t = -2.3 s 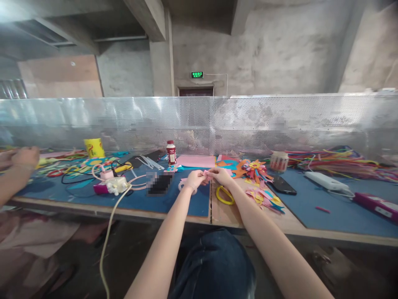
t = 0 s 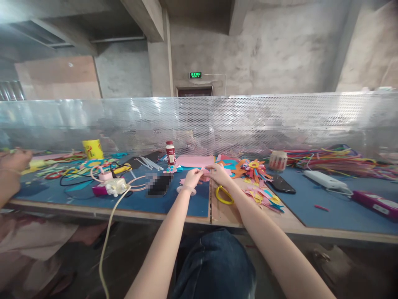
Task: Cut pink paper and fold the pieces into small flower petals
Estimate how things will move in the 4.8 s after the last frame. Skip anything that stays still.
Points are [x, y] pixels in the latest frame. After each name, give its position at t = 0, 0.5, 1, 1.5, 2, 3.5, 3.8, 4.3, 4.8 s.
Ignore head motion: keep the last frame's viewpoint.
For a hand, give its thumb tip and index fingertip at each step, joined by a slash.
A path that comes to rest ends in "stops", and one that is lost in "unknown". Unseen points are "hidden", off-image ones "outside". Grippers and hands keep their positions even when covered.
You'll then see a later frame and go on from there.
right hand: [206, 173]/[206, 169] [209, 172]/[207, 173] [212, 173]/[210, 173] [215, 171]/[210, 170] [210, 170]/[212, 174] stops

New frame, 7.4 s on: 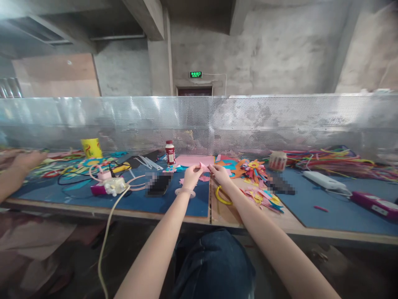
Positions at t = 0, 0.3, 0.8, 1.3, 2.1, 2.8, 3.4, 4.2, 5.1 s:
right hand: [209, 166]/[207, 171] [208, 168]/[208, 171] [209, 168]/[207, 171] [208, 168]/[206, 170] [203, 169]/[203, 172] [208, 169]/[206, 171] [206, 169]/[205, 171] [207, 167]/[204, 164] [207, 170]/[202, 165]

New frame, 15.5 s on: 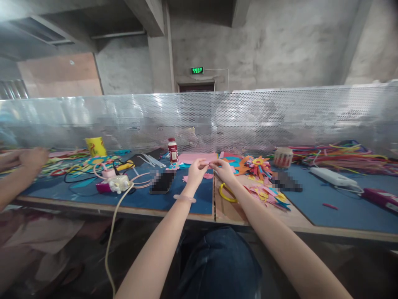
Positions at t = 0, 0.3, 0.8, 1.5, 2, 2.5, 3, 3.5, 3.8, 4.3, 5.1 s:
small pink paper piece: [208, 164] [209, 163] [209, 164] [203, 164] [208, 164] [226, 180] [232, 186] [230, 187] stops
left hand: [209, 166]/[207, 161] [209, 166]/[206, 160] [209, 166]/[206, 160] [202, 160]/[205, 165] [209, 163]/[209, 164] [225, 180]/[227, 180] [233, 184]/[233, 185] [232, 186]/[231, 186] stops
right hand: [210, 164]/[210, 164] [211, 163]/[211, 165] [211, 164]/[211, 166] [214, 163]/[214, 166] [220, 159]/[218, 159] [231, 177]/[229, 180] [238, 187]/[234, 185] [236, 190]/[230, 186] [235, 192]/[230, 188] stops

